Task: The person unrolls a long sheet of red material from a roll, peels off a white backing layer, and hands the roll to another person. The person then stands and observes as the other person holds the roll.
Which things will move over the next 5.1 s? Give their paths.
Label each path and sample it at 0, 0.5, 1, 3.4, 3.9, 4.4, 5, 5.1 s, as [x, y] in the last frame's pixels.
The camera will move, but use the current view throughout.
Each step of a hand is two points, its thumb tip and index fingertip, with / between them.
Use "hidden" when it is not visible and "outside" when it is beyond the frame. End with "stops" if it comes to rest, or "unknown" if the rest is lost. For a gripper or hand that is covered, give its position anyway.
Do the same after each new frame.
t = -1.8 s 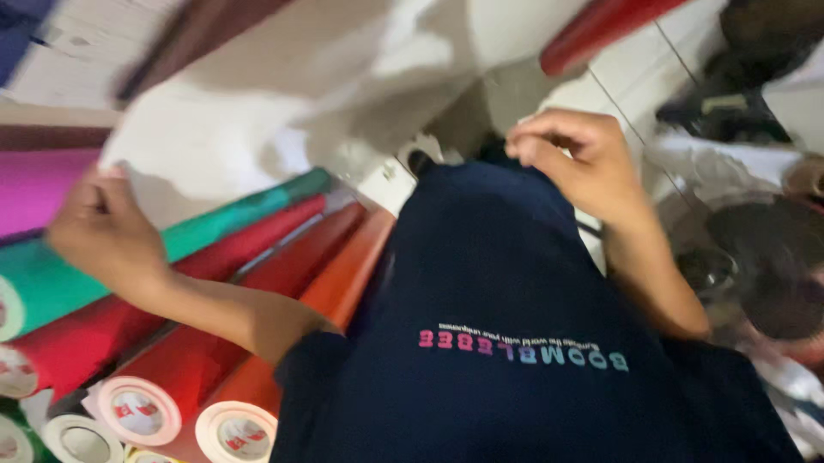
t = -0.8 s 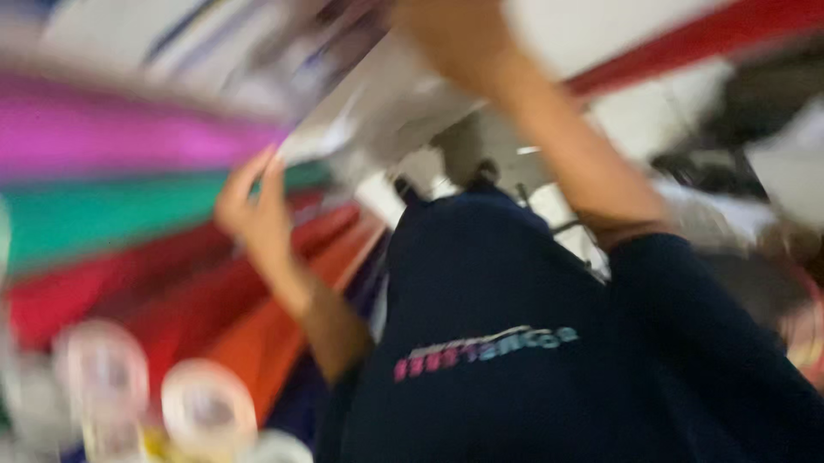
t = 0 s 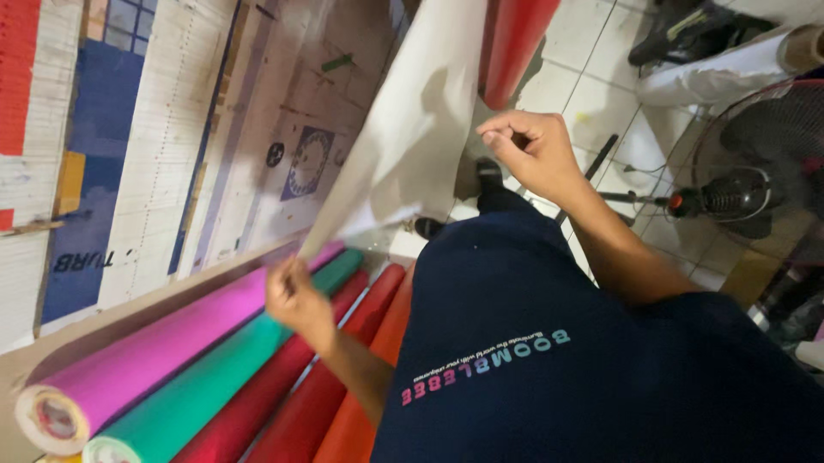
red vinyl roll with white backing: [515, 45] outside outside hidden outside outside outside outside
left hand: [295, 261]/[294, 259] [341, 194]/[340, 191] [386, 126]/[384, 122] unknown
right hand: [490, 137]/[483, 133] [493, 119]/[484, 112] [510, 146]/[495, 143] unknown

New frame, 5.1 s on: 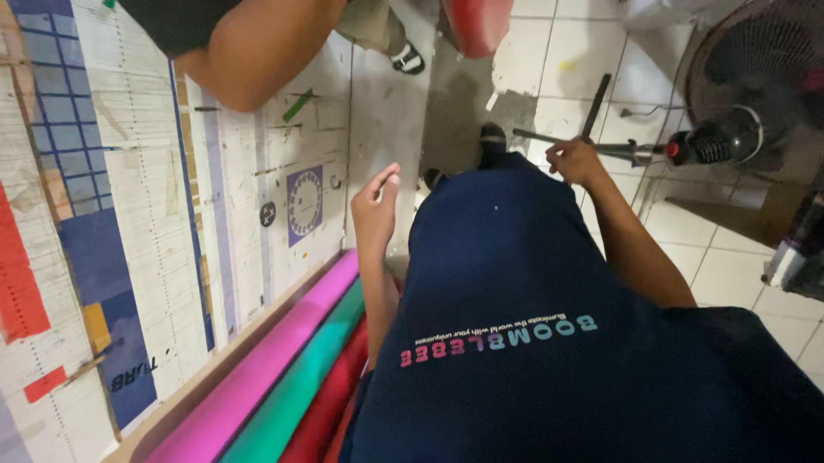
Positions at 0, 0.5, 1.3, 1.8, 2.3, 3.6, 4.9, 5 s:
left hand: [394, 179]/[395, 167] [407, 185]/[412, 173] [398, 184]/[404, 175] [403, 185]/[410, 178] [417, 211]/[431, 188] outside [408, 251]/[414, 248] [418, 258]/[424, 255]
right hand: [540, 150]/[539, 152] [516, 160]/[516, 162] [529, 149]/[529, 153] [526, 149]/[522, 154] [523, 151]/[525, 156] [532, 197]/[535, 213] [566, 274]/[558, 265] [579, 286]/[570, 275]

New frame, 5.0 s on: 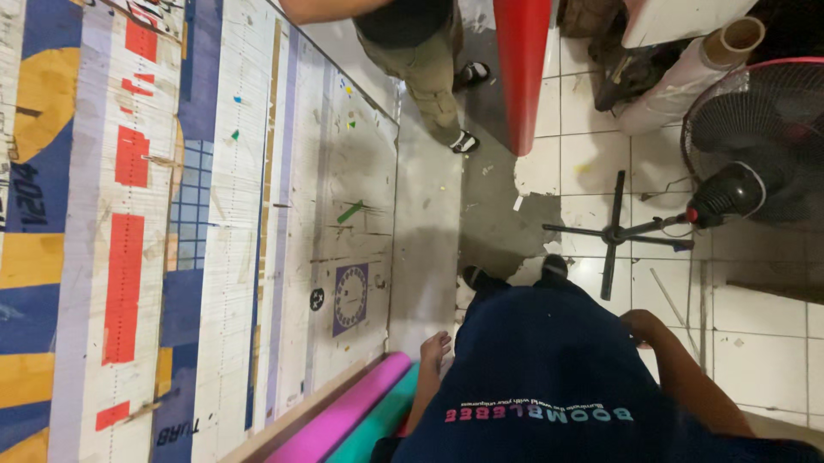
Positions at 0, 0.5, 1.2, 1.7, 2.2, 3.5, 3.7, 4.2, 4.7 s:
left hand: [447, 318]/[454, 319] [473, 326]/[481, 325] [470, 310]/[470, 318] [481, 308]/[486, 311] [483, 311]/[489, 319] [491, 313]/[485, 324] [493, 325]/[490, 326] [494, 328]/[495, 323] [496, 322]/[497, 319]
right hand: [620, 341]/[608, 331] [618, 292]/[622, 295] [639, 316]/[643, 314] [636, 288]/[636, 288] [641, 280]/[637, 286] [650, 258]/[643, 263] [637, 263]/[633, 267] [627, 273]/[623, 279] [639, 263]/[634, 267]

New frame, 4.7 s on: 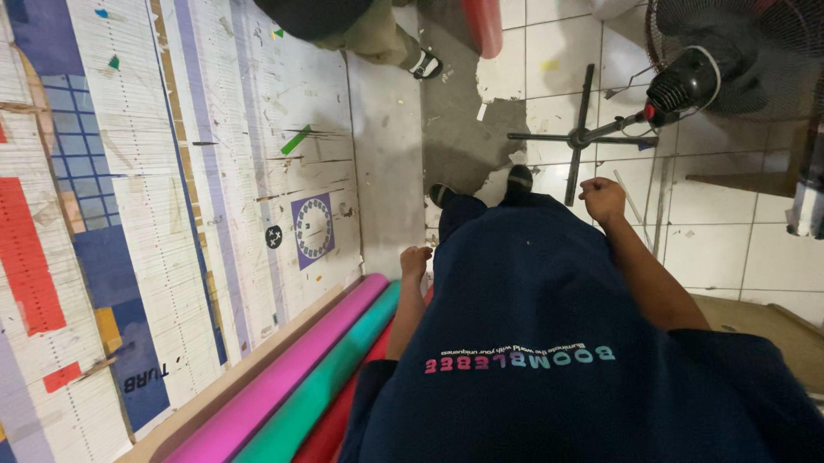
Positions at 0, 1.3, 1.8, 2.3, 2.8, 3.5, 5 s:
left hand: [439, 242]/[440, 239] [437, 231]/[440, 239] [437, 231]/[433, 236] [417, 219]/[430, 230] [419, 230]/[414, 239] [403, 187]/[412, 185] [330, 193]/[348, 175]
right hand: [575, 171]/[571, 175] [568, 170]/[564, 175] [568, 175]/[566, 180] [572, 189]/[575, 194] [578, 202]/[582, 206] [566, 207]/[570, 203] outside

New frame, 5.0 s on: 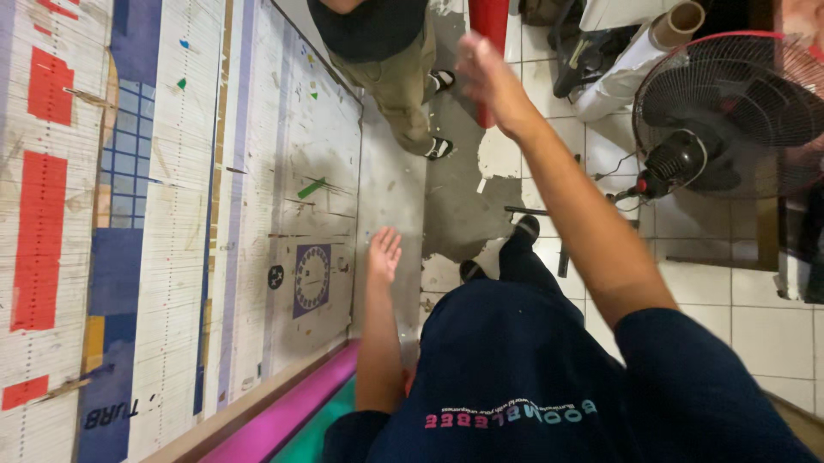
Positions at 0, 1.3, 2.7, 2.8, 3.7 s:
left hand: [374, 212]/[388, 202] [413, 283]/[421, 292] [439, 308]/[437, 311] [439, 321]/[436, 315] [447, 303]/[448, 305]
right hand: outside [574, 325]/[564, 314] [573, 276]/[569, 280] [571, 272]/[567, 276] [581, 279]/[572, 283]

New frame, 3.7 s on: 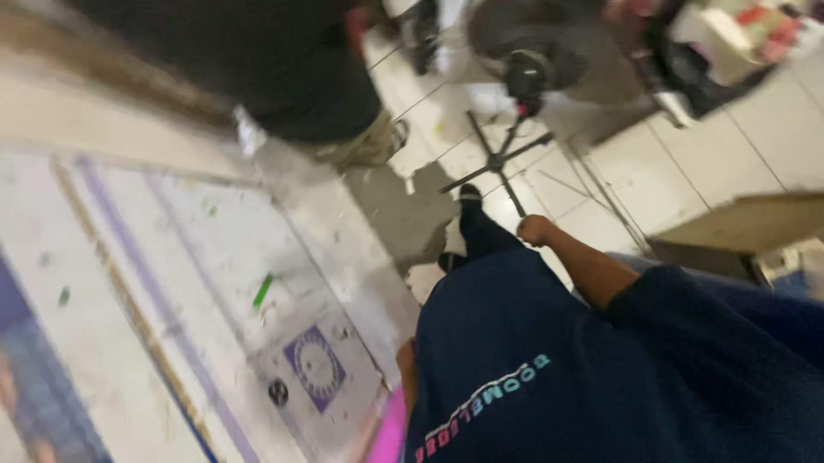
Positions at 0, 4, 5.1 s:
left hand: [419, 320]/[424, 320] [345, 300]/[367, 297] [476, 325]/[463, 281]
right hand: [505, 231]/[503, 237] outside [452, 312]/[420, 299]

